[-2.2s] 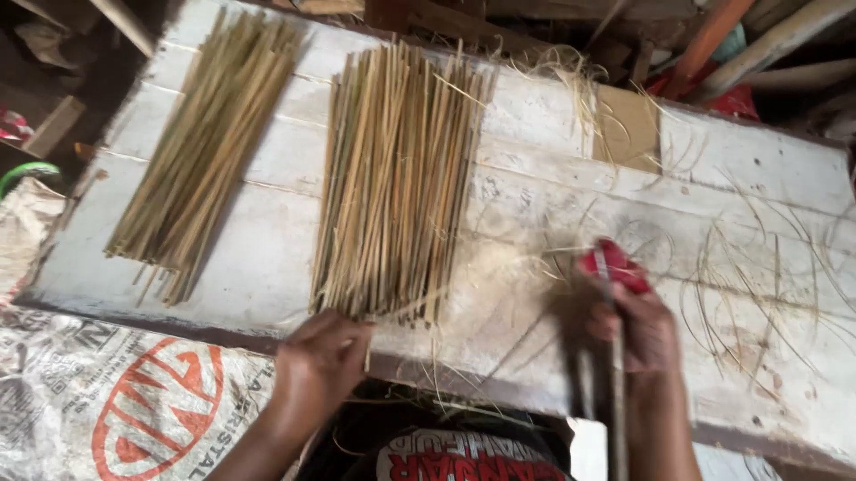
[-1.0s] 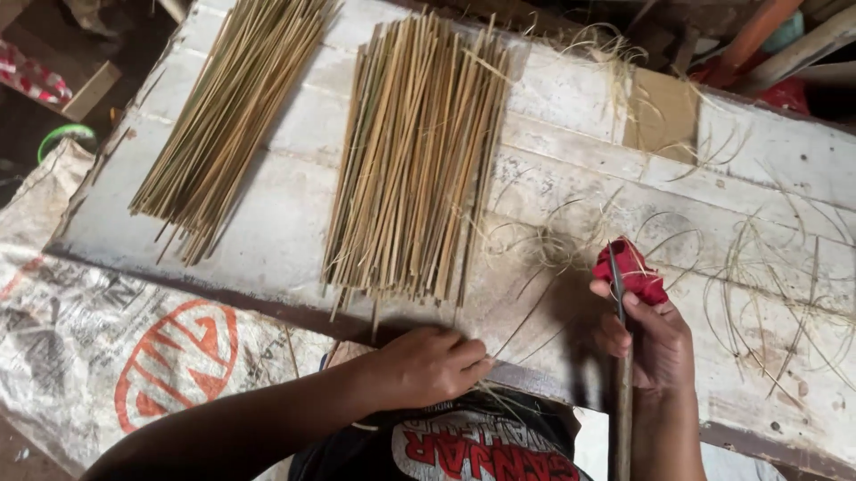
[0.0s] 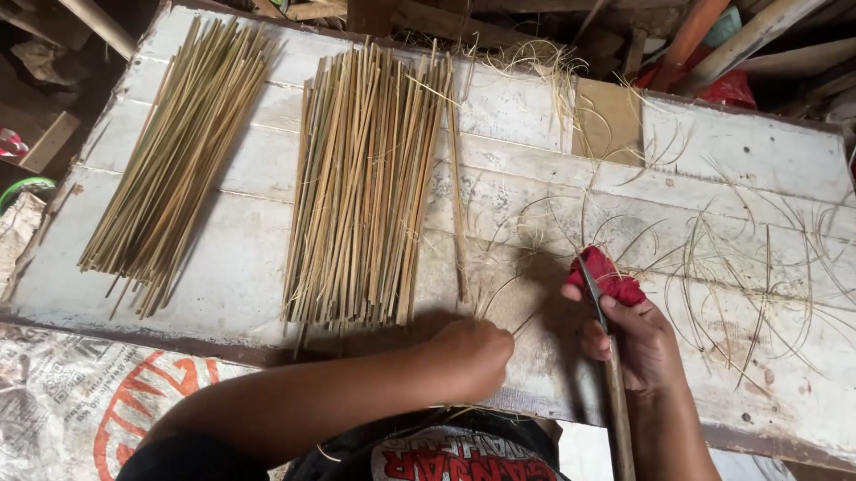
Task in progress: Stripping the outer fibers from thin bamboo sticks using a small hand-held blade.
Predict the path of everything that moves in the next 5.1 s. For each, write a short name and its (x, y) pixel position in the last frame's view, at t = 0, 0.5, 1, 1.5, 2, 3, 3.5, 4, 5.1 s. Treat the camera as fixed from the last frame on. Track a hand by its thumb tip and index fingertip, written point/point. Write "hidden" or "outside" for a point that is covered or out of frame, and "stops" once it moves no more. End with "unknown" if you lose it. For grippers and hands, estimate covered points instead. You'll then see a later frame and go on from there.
long-handled knife: (613, 367) (655, 363) (673, 339) (646, 357) (594, 378) (589, 377) (603, 382) (665, 369) (674, 340)
red cloth: (603, 278) (666, 276) (687, 265) (651, 283) (594, 294) (583, 274) (576, 275) (668, 245) (687, 223)
thin bamboo stick: (456, 184) (456, 184) (456, 184) (461, 179) (450, 184) (532, 321) (532, 312) (521, 288) (569, 295)
clump of curly bamboo shavings: (538, 61) (538, 61) (544, 58) (537, 44) hidden hidden hidden hidden hidden
left hand: (481, 360)/(484, 377) (575, 244)/(586, 170) (586, 138)/(569, 145) (456, 201)/(452, 191) (451, 239)/(424, 247) (421, 366)/(432, 373) (439, 363)/(446, 359) (427, 359)/(439, 359) (444, 361)/(452, 357)
right hand: (605, 303)/(578, 285) (663, 303)/(643, 296) (681, 290)/(665, 254) (650, 311)/(622, 287) (593, 323)/(569, 316) (583, 299)/(543, 276) (580, 294)/(560, 261) (652, 300)/(670, 214) (679, 252)/(685, 269)

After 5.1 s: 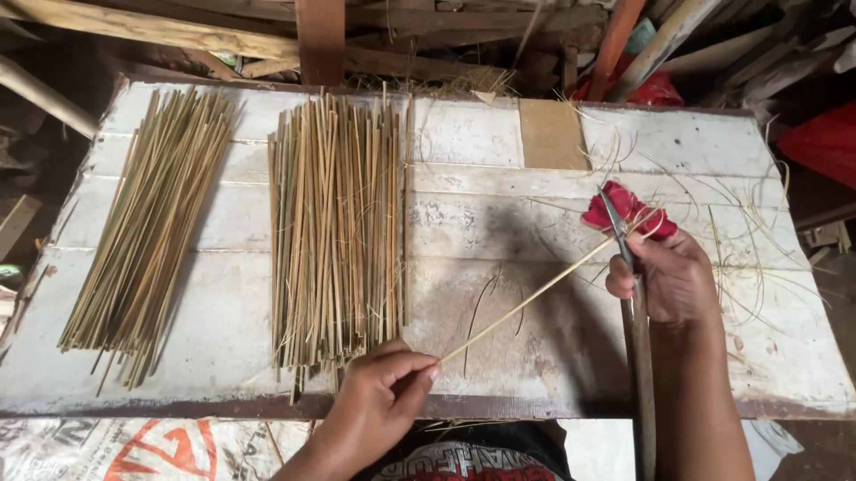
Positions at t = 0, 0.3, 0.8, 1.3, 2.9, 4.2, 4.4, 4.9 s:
long-handled knife: (638, 321) (613, 335) (517, 389) (616, 328) (513, 380) (601, 355) (554, 377) (550, 383)
red cloth: (627, 214) (601, 227) (473, 291) (600, 226) (474, 306) (588, 269) (524, 268) (502, 281)
thin bamboo stick: (535, 295) (509, 302) (499, 275) (528, 284) (479, 310) (472, 311) (437, 336) (453, 339)
left hand: (432, 378)/(440, 373) (422, 374)/(429, 373) (426, 343)/(429, 338) (428, 368)/(425, 378) (420, 354)/(427, 351) (329, 368)/(333, 340) (412, 356)/(418, 353) (419, 375)/(428, 380)
right hand: (627, 241)/(634, 255) (603, 254)/(599, 251) (473, 337)/(464, 285) (601, 249)/(590, 249) (482, 334)/(473, 317) (591, 297)/(572, 283) (521, 318)/(511, 291) (523, 320)/(513, 279)

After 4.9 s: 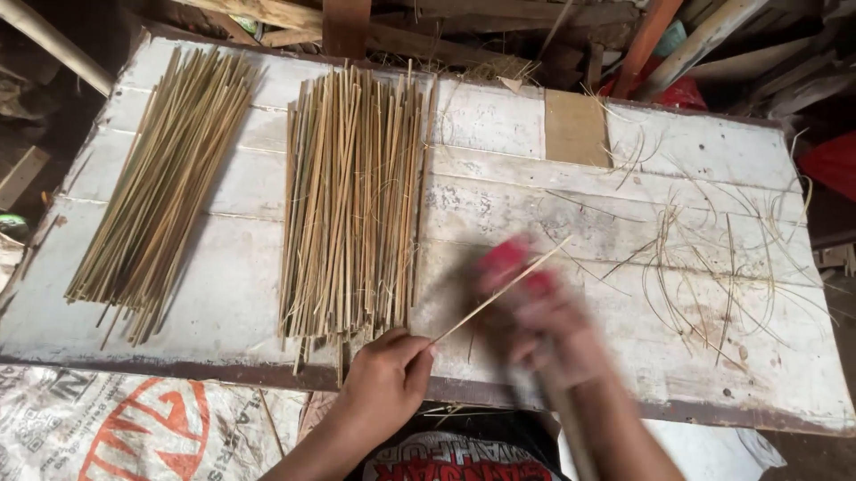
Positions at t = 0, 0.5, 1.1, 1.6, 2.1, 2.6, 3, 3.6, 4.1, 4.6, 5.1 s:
long-handled knife: (555, 374) (503, 392) (590, 343) (615, 324) (581, 334) (525, 381) (496, 383) (503, 369) (585, 313) (480, 288) (562, 346)
red cloth: (515, 270) (467, 320) (564, 241) (599, 220) (560, 239) (486, 295) (461, 306) (469, 294) (568, 226) (436, 210) (534, 252)
thin bamboo stick: (461, 323) (462, 328) (471, 327) (488, 310) (473, 320) (461, 323) (459, 315) (447, 316) (319, 308) (146, 173) hidden
left hand: (425, 356)/(434, 362) (434, 357)/(441, 352) (424, 372)/(432, 372) (420, 379)/(433, 376) (423, 370)/(434, 365) (431, 358)/(438, 354) (423, 338)/(429, 336) (412, 330)/(420, 336) (288, 328)/(296, 334) (192, 200)/(162, 191) (469, 251)/(470, 265)
right hand: (534, 310)/(526, 269) (484, 338)/(483, 346) (560, 279)/(541, 234) (582, 259)/(585, 249) (563, 263)/(557, 261) (495, 319)/(483, 300) (471, 334)/(459, 315) (473, 324)/(459, 301) (572, 247)/(566, 238) (449, 230)/(446, 233) (559, 294)/(534, 306)

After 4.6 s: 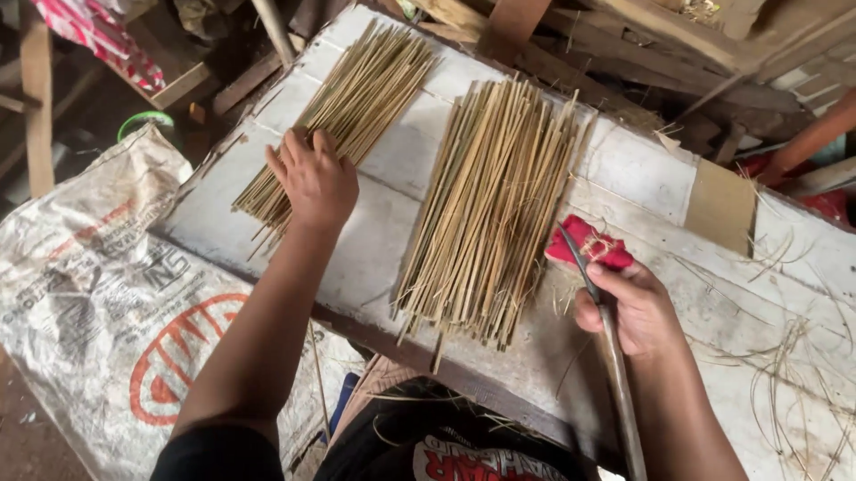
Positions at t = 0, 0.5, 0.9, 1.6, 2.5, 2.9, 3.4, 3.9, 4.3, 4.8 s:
long-handled knife: (610, 337) (693, 427) outside (697, 472) (691, 472) (650, 462) (756, 452) (706, 455) (592, 447) (590, 453)
red cloth: (587, 247) (686, 323) (740, 419) (710, 403) (707, 375) (659, 328) (798, 335) (699, 336) (566, 352) (565, 357)
thin bamboo stick: hidden hidden hidden (564, 221) (594, 289) (646, 346) (629, 341) (623, 361) (653, 329) (634, 335)
left hand: (352, 162)/(335, 146) (605, 297)/(600, 311) (740, 175)/(835, 92) (577, 212)/(572, 210) (591, 303)/(592, 314) (541, 367)/(547, 363) (498, 379)/(509, 380) (509, 391)/(514, 395) (524, 390)/(536, 387) (526, 389)/(534, 388)
right hand: (593, 270)/(591, 272) (703, 374)/(670, 377) (738, 446)/(725, 426) (707, 435)/(695, 409) (707, 424)/(686, 382) (642, 380)/(633, 345) (766, 372)/(775, 349) (704, 362)/(684, 343) (581, 381)/(561, 341) (582, 380)/(569, 343)

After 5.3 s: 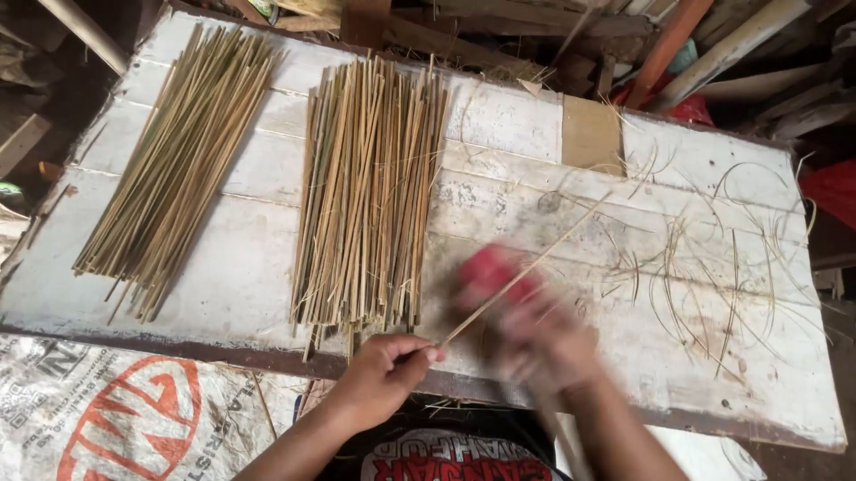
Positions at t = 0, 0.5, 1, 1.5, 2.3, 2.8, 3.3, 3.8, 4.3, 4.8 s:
long-handled knife: (542, 385) (605, 355) (603, 300) (672, 290) (518, 367) (608, 329) (529, 358) (512, 362) (492, 366) (491, 364)
red cloth: (496, 278) (584, 233) (589, 205) (682, 171) (476, 285) (604, 230) (489, 262) (468, 288) (453, 294) (449, 289)
thin bamboo stick: (515, 281) (517, 271) (503, 276) (488, 286) (508, 278) (486, 299) (494, 277) (521, 264) (505, 271) (507, 266)
left hand: (429, 361)/(440, 364) (414, 355)/(423, 349) (409, 352)/(417, 348) (394, 359)/(397, 358) (414, 331)/(419, 330) (377, 358)/(386, 353) (410, 344)/(417, 339) (426, 338)/(431, 329) (427, 324)/(431, 320) (419, 322)/(419, 313)
right hand: (539, 286)/(543, 298) (590, 276)/(589, 263) (583, 238)/(595, 237) (665, 210)/(670, 179) (488, 304)/(471, 283) (600, 249)/(583, 214) (499, 298)/(492, 289) (484, 314)/(462, 293) (467, 310)/(461, 297) (469, 305)/(456, 284)

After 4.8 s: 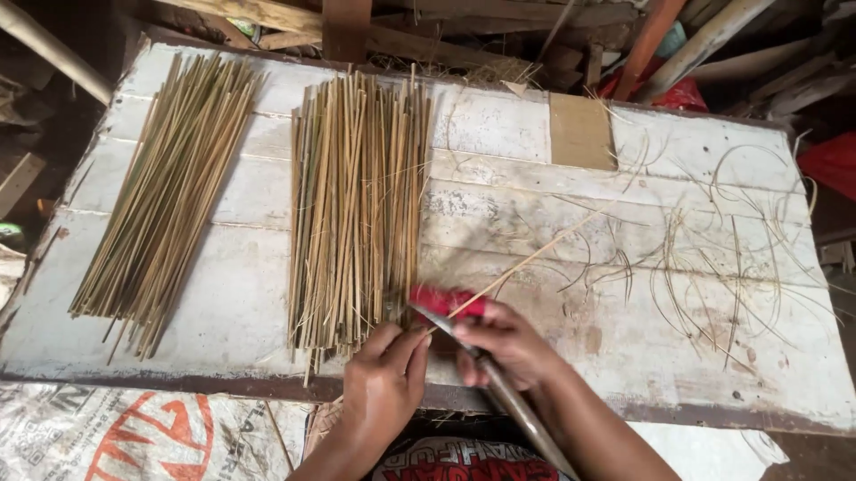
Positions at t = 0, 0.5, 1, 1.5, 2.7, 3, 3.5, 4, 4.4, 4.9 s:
long-handled knife: (495, 378) (494, 382) (515, 383) (498, 389) (523, 375) (528, 387) (607, 347) (585, 354) (542, 361) (537, 393)
red cloth: (448, 303) (450, 305) (470, 289) (453, 308) (485, 289) (481, 299) (601, 251) (568, 288) (515, 271) (508, 278)
thin bamboo stick: (506, 277) (499, 275) (503, 282) (508, 287) (414, 358) (417, 358) (448, 345) (318, 176) (417, 323) (486, 310)
left hand: (419, 339)/(419, 330) (421, 339)/(421, 329) (416, 337)/(413, 336) (418, 334)/(415, 337) (423, 355)/(425, 360) (425, 364)/(437, 363) (450, 352)/(458, 365) (359, 223)/(382, 229) (400, 341)/(414, 334) (429, 350)/(435, 342)
right hand: (469, 318)/(455, 297) (469, 329)/(453, 303) (494, 315)/(487, 291) (476, 321)/(464, 302) (483, 319)/(465, 293) (490, 332)/(469, 297) (602, 286)/(583, 237) (589, 318)/(564, 289) (523, 304)/(501, 279) (506, 329)/(493, 323)

